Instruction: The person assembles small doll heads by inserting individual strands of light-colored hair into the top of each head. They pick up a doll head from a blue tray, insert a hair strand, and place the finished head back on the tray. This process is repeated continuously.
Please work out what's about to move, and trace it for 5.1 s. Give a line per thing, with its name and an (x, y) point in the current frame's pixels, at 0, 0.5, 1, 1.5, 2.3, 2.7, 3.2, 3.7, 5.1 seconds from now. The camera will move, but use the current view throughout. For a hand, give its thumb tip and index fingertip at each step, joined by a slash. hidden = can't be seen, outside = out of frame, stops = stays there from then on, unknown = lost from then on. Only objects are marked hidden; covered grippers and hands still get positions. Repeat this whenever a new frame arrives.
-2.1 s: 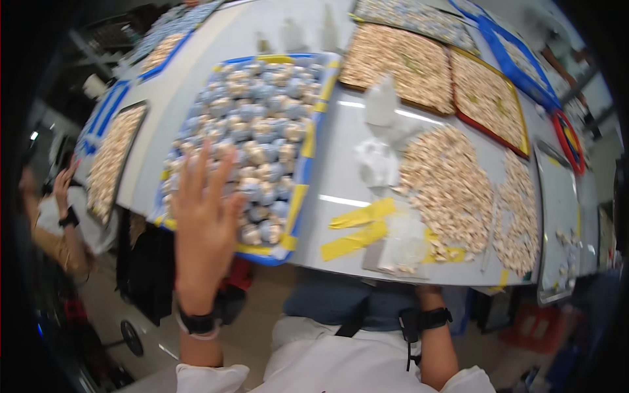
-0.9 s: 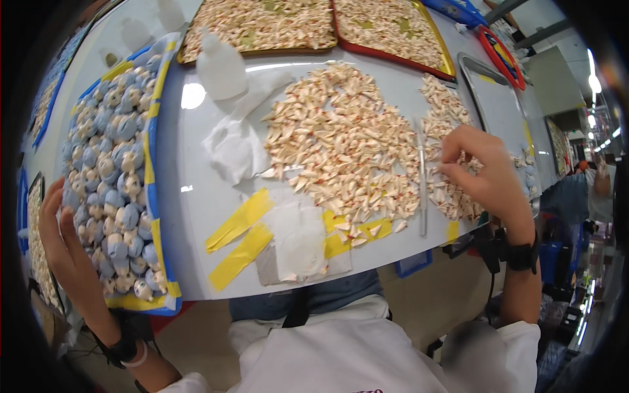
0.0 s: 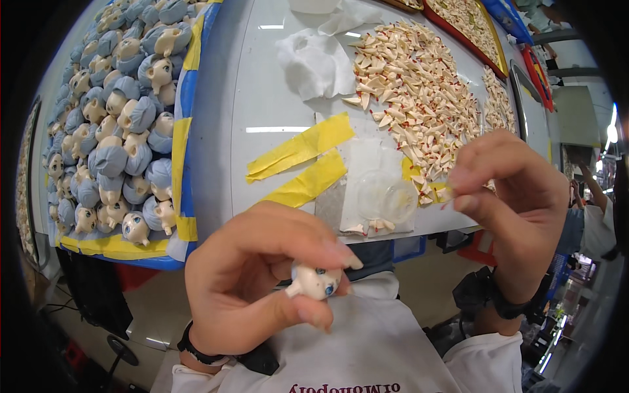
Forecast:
blue-haired doll head: (316, 281) (337, 289) (387, 301) (401, 292) (353, 287) (329, 283) (328, 289) (322, 285) (359, 287)
small cream pointed doll ear: (447, 196) (403, 202) (403, 317) (402, 319) hidden hidden hidden hidden hidden
small cream pointed doll ear: hidden hidden hidden hidden hidden (500, 150) (494, 173) (480, 210) (379, 289)
left hand: (347, 329)/(315, 273) (359, 330)/(334, 253) (387, 334)/(378, 274) (380, 318)/(389, 297) (357, 320)/(326, 274) (355, 328)/(337, 302) (338, 328)/(322, 251) (345, 334)/(310, 256) (371, 328)/(340, 263)
right hand: (458, 203)/(470, 183) (417, 207)/(434, 188) (394, 328)/(432, 299) (394, 296)/(426, 305) (470, 163)/(470, 150) (508, 151)/(511, 140) (499, 241)/(491, 223) (480, 219)/(498, 200) (380, 304)/(410, 287)

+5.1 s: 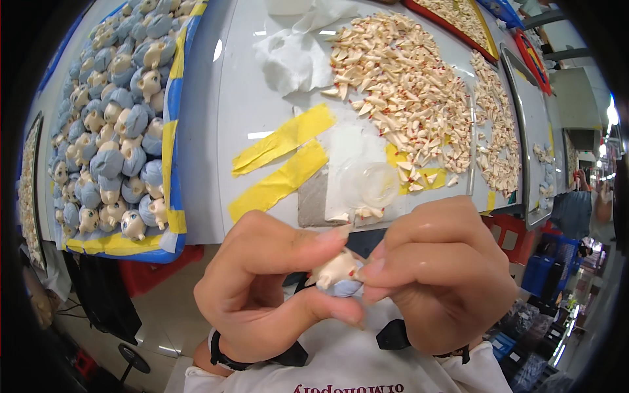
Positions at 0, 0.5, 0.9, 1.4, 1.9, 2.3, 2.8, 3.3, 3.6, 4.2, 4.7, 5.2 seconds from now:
blue-haired doll head: (341, 273) (555, 180) hidden hidden hidden hidden hidden hidden hidden hidden hidden hidden
blue-haired doll head: hidden hidden hidden (136, 143) (52, 143) (214, 271) (294, 250) (319, 261) (351, 290) (276, 241) (290, 258) (302, 273)
small cream pointed doll ear: hidden hidden hidden hidden (513, 123) (534, 151) (425, 179) (407, 254) (371, 292) (250, 242) (262, 247) hidden
small cream pointed doll ear: hidden hidden hidden hidden hidden hidden hidden hidden hidden hidden (493, 139) (503, 207)
left hand: (358, 317)/(318, 247) (110, 207)/(71, 154) (107, 146)/(105, 98) (129, 159)/(123, 119) (63, 157)/(53, 128) (211, 323)/(199, 237) (298, 315)/(262, 221) (349, 328)/(302, 228) (363, 325)/(335, 260) (317, 284)/(244, 204) (325, 306)/(319, 269) (314, 330)/(293, 255)
right hand: (363, 290)/(390, 270) (545, 178)/(545, 169) (515, 156)/(515, 136) (505, 139)/(509, 136) (519, 132)/(519, 126) (536, 152)/(537, 144) (445, 175)/(450, 155) (395, 241)/(416, 228) (363, 275)/(391, 284) (459, 146)/(459, 128) (501, 147)/(503, 135) (514, 215)/(510, 197)

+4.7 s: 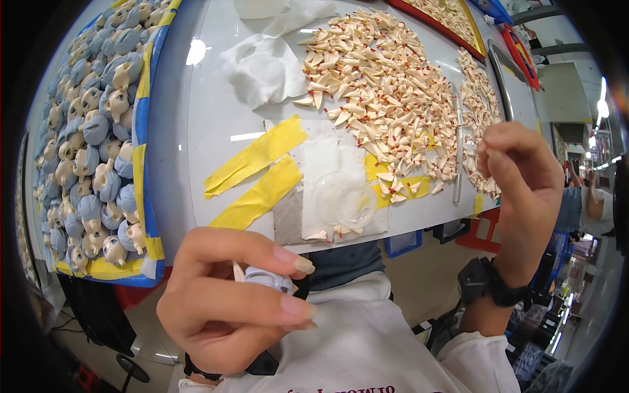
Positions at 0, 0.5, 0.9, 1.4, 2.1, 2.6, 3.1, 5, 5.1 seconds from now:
blue-haired doll head: (267, 283) (279, 300) (282, 303) (285, 293) (310, 296) (316, 309) (541, 177) hidden hidden
small cream pointed doll ear: (239, 272) hidden hidden hidden (281, 300) (288, 315) hidden hidden hidden
small cream pointed doll ear: (482, 147) (491, 222) (479, 200) (430, 183) (394, 227) (339, 306) hidden hidden hidden
left hand: (305, 326)/(295, 297) (293, 356)/(270, 281) (304, 354)/(273, 277) (308, 345)/(277, 267) (327, 345)/(298, 252) (340, 356)/(299, 274) (76, 220)/(42, 175) (285, 340)/(240, 261) (284, 338)/(241, 260)
right hand: (490, 156)/(493, 143) (502, 232)/(499, 210) (467, 202)/(492, 191) (432, 187)/(450, 176) (390, 240)/(405, 229) (347, 317)/(378, 294) (532, 177)/(532, 166) (509, 167)/(499, 162) (509, 167)/(499, 163)

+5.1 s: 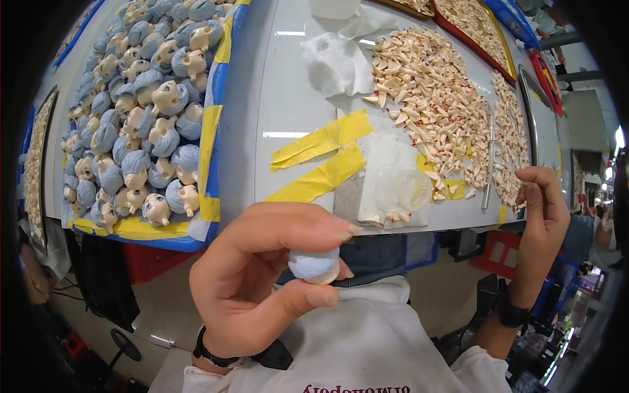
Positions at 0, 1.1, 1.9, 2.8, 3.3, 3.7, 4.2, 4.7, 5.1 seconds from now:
blue-haired doll head: (314, 265) (342, 269) (347, 257) (363, 270) (310, 244) (324, 274) (336, 287) (364, 267) (375, 279)
small cream pointed doll ear: hidden hidden (421, 193) (370, 277) (294, 253) (303, 272) (313, 293) (334, 287) (350, 283)
small cream pointed doll ear: hidden hidden hidden hidden hidden hidden (440, 189) (427, 200) (392, 277)
left hand: (355, 300)/(314, 225) (355, 307)/(341, 244) (364, 301)/(349, 226) (375, 291)/(353, 225) (361, 289)/(305, 209) (368, 313)/(319, 248) (367, 342)/(338, 275) (397, 315)/(357, 227) (388, 337)/(353, 250)
right hand: (533, 181)/(524, 176) (528, 171)/(527, 157) (451, 188)/(447, 172) (452, 219)/(476, 203) (480, 137)/(476, 123) (524, 157)/(526, 144) (458, 194)/(465, 184) (436, 210)/(446, 200) (400, 273)/(417, 274)

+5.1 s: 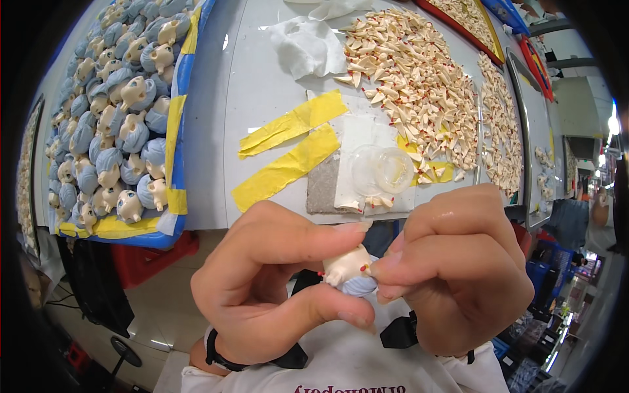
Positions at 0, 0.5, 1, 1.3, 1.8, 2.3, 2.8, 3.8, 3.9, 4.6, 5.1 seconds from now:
blue-haired doll head: (351, 271) (415, 254) (548, 172) hidden hidden hidden hidden hidden hidden hidden hidden
blue-haired doll head: hidden hidden hidden hidden (85, 113) (57, 130) (86, 226) (201, 254) (233, 267) (309, 268) (315, 258)
small cream pointed doll ear: (370, 268) (435, 261) hidden hidden hidden hidden hidden hidden hidden hidden hidden
small cream pointed doll ear: hidden hidden hidden hidden hidden hidden hidden (523, 126) (530, 140) (466, 158) (392, 174)
left hand: (368, 336)/(326, 240) (389, 295)/(389, 252) (83, 138)/(67, 103) (80, 113)/(71, 90) (92, 130)/(87, 95) (62, 136)/(60, 113) (75, 257)/(65, 197) (220, 303)/(182, 232) (248, 320)/(198, 226) (321, 327)/(289, 250) (337, 310)/(324, 232)
right hand: (380, 263)/(397, 265) (425, 271)/(437, 200) (542, 178)/(546, 161) (512, 158)/(513, 146) (514, 150)/(515, 142) (511, 147)/(513, 142) (507, 152)/(508, 146) (530, 132)/(528, 125) (533, 152)/(532, 139) (475, 164)/(485, 145) (413, 174)/(412, 149)

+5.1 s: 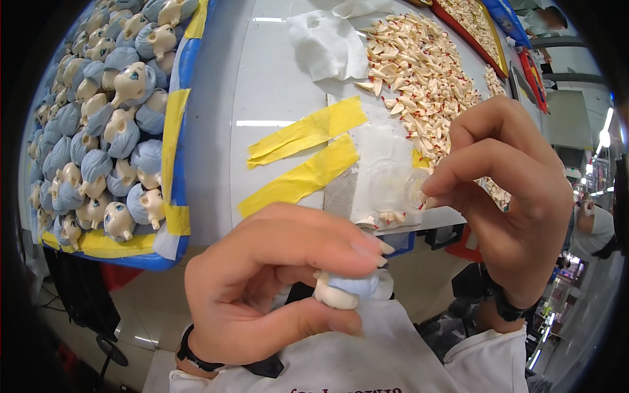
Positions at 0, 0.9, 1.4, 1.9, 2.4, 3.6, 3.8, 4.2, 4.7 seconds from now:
blue-haired doll head: (346, 286) (396, 280) (344, 273) (330, 265) (332, 275) (386, 302) (383, 300) (493, 215) hidden
small cream pointed doll ear: (421, 195) (375, 257) (346, 291) (309, 283) hidden (358, 311) (356, 312) hidden hidden
small cream pointed doll ear: hidden hidden hidden (486, 134) (497, 206) (403, 298) (401, 294) hidden hidden
left hand: (366, 336)/(359, 261) (384, 310)/(396, 285) (368, 299)/(344, 240) (382, 308)/(325, 236) (382, 343)/(351, 303) (403, 359)/(359, 266) (404, 349)/(360, 267) (389, 296)/(367, 223) (88, 135)/(67, 80)
right hand: (440, 194)/(448, 173) (428, 275)/(436, 308) (478, 165)/(478, 139) (496, 143)/(501, 133) (493, 213)/(499, 194) (407, 294)/(431, 294) (402, 318)/(430, 285) (491, 235)/(495, 190) (534, 191)/(537, 177)

